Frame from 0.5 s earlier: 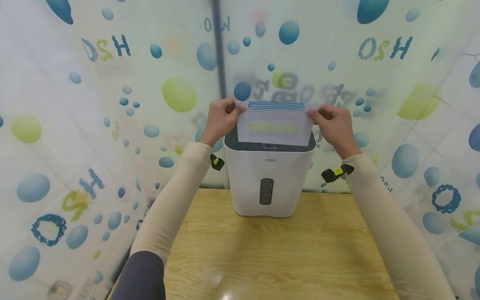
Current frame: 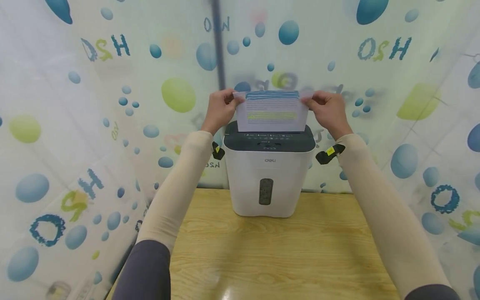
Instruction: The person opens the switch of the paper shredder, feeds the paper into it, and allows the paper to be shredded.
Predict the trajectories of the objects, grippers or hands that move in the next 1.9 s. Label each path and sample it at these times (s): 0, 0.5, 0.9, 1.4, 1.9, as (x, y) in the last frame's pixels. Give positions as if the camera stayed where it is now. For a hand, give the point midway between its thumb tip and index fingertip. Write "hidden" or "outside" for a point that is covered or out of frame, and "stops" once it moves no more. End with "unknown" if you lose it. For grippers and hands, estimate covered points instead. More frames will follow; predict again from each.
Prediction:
left hand: (240, 99) (240, 98) (241, 101) (242, 103) (242, 109)
right hand: (298, 101) (294, 99) (293, 102) (292, 105) (291, 111)

